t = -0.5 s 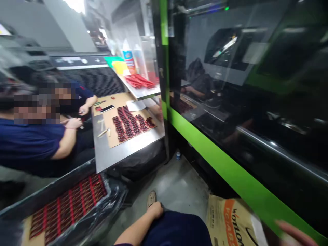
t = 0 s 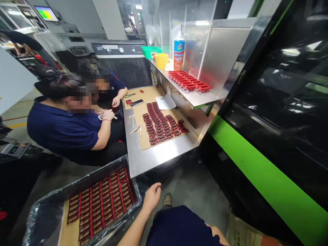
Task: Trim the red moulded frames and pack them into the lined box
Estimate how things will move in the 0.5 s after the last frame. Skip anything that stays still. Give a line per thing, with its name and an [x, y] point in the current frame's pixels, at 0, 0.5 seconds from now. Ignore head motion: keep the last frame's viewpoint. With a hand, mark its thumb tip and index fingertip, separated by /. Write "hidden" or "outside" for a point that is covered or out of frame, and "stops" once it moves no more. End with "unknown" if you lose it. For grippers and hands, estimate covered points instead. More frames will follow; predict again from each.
left hand: [158, 188]/[160, 186] [138, 162]/[136, 160]

